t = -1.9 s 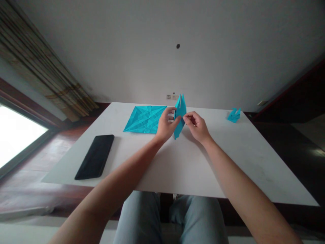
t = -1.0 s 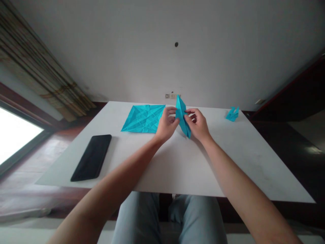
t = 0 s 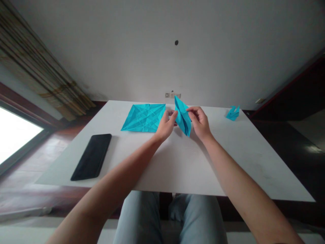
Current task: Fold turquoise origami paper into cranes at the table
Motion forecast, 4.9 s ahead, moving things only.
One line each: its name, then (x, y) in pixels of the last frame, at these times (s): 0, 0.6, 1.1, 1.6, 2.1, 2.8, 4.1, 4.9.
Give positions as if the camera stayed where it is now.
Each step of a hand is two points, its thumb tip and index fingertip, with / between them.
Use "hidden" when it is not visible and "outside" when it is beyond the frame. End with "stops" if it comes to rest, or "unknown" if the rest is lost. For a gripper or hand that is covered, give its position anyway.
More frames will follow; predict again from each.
turquoise origami paper sheet: (183, 116) (179, 113) (181, 112) (181, 107) (182, 102) (185, 104) (181, 117) (181, 119)
left hand: (178, 112)/(175, 114) (176, 119)/(174, 116) (175, 115)/(173, 115) (173, 109)/(168, 112) (179, 110)/(167, 107) (180, 108)/(175, 110) (179, 119)/(173, 111) (175, 119)/(175, 116)
right hand: (188, 111)/(186, 111) (184, 115)/(182, 115) (178, 122)/(185, 113) (192, 110)/(196, 109) (190, 110)/(194, 112) (183, 115)/(185, 114) (184, 117)/(183, 114) (186, 120)/(181, 114)

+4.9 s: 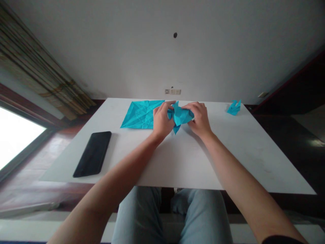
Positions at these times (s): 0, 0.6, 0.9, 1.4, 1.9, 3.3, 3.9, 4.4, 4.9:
turquoise origami paper sheet: (181, 115) (181, 108) (183, 111) (180, 105) (181, 104) (188, 104) (180, 103) (181, 103) (179, 107)
left hand: (175, 115)/(174, 112) (169, 108)/(168, 109) (176, 112)/(170, 111) (166, 106)/(162, 106) (168, 108)/(168, 108) (178, 110)/(178, 109) (171, 102)/(167, 101) (180, 112)/(170, 103) (177, 111)/(171, 105)
right hand: (186, 116)/(180, 110) (187, 106)/(203, 96) (183, 109)/(186, 109) (185, 110)/(190, 107) (188, 107)/(189, 97) (184, 111)/(195, 95) (186, 106)/(187, 109) (184, 110)/(189, 104) (180, 115)/(179, 109)

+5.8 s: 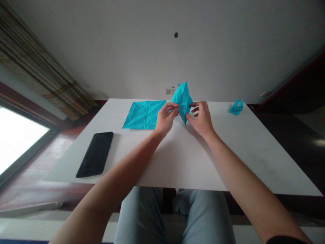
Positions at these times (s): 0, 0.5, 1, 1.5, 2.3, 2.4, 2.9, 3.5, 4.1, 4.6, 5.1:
turquoise origami paper sheet: (182, 101) (186, 103) (180, 104) (183, 104) (184, 96) (187, 99) (180, 98) (186, 99) (181, 112) (177, 109) (149, 108)
left hand: (180, 108)/(176, 108) (187, 114)/(174, 109) (177, 115)/(172, 109) (175, 105)/(170, 109) (166, 103)/(160, 105) (173, 108)/(165, 104) (167, 99)/(168, 104) (161, 96)/(159, 106) (170, 102)/(164, 107) (159, 95)/(153, 109) (131, 98)/(131, 106)
right hand: (185, 115)/(190, 107) (183, 115)/(185, 109) (181, 118)/(175, 113) (181, 119)/(182, 107) (188, 107)/(192, 104) (191, 104)/(197, 102) (191, 112)/(188, 102) (199, 102)/(202, 95) (196, 108)/(197, 93) (193, 108)/(197, 93) (194, 111)/(198, 100)

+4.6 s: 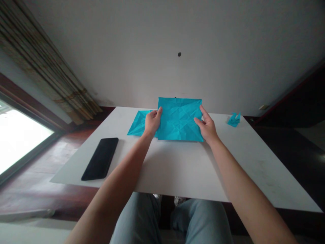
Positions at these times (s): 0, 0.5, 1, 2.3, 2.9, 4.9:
turquoise origami paper sheet: (180, 120) (153, 117) (152, 125) (149, 122) stops
small turquoise paper crane: (234, 121) (234, 121) (234, 121) (191, 111) (181, 120) (179, 127)
left hand: (164, 106)/(158, 119) (138, 108)/(137, 115) (169, 127)/(162, 117) (183, 121)/(178, 117) (181, 120)/(178, 123) unknown
right hand: (194, 119)/(199, 105) (195, 121)/(199, 111) (190, 125)/(191, 117) (190, 113)/(190, 115) (181, 121)/(183, 124) (180, 123)/(178, 126)

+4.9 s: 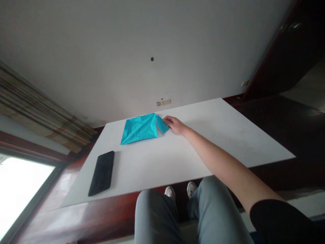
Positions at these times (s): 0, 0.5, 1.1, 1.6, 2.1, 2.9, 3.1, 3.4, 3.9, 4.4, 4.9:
small turquoise paper crane: (162, 124) (161, 124) (161, 119) (158, 120) (159, 120) (158, 119) stops
right hand: (160, 120)/(162, 124) (160, 120)/(162, 124) (163, 114)/(166, 118) (162, 115)/(166, 120) (163, 115)/(167, 117) (162, 116)/(168, 117) (161, 117)/(167, 118) (161, 117)/(167, 118) (161, 118)/(166, 120) (160, 120)/(165, 117) (160, 123)/(165, 122)

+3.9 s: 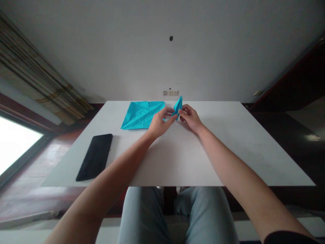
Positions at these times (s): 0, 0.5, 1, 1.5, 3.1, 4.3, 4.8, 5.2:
small turquoise paper crane: (178, 108) (175, 108) (176, 108) (173, 108) (174, 114) (174, 110) (175, 114) (174, 113)
left hand: (176, 116)/(174, 113) (173, 115)/(171, 114) (174, 115)/(170, 113) (174, 114)/(167, 105) unknown
right hand: (178, 110)/(180, 112) (176, 111)/(179, 109) (174, 114)/(179, 115) (175, 112)/(179, 107) (177, 109)/(177, 111) (175, 113)/(177, 106) (176, 109)/(178, 103) (177, 111)/(177, 109)

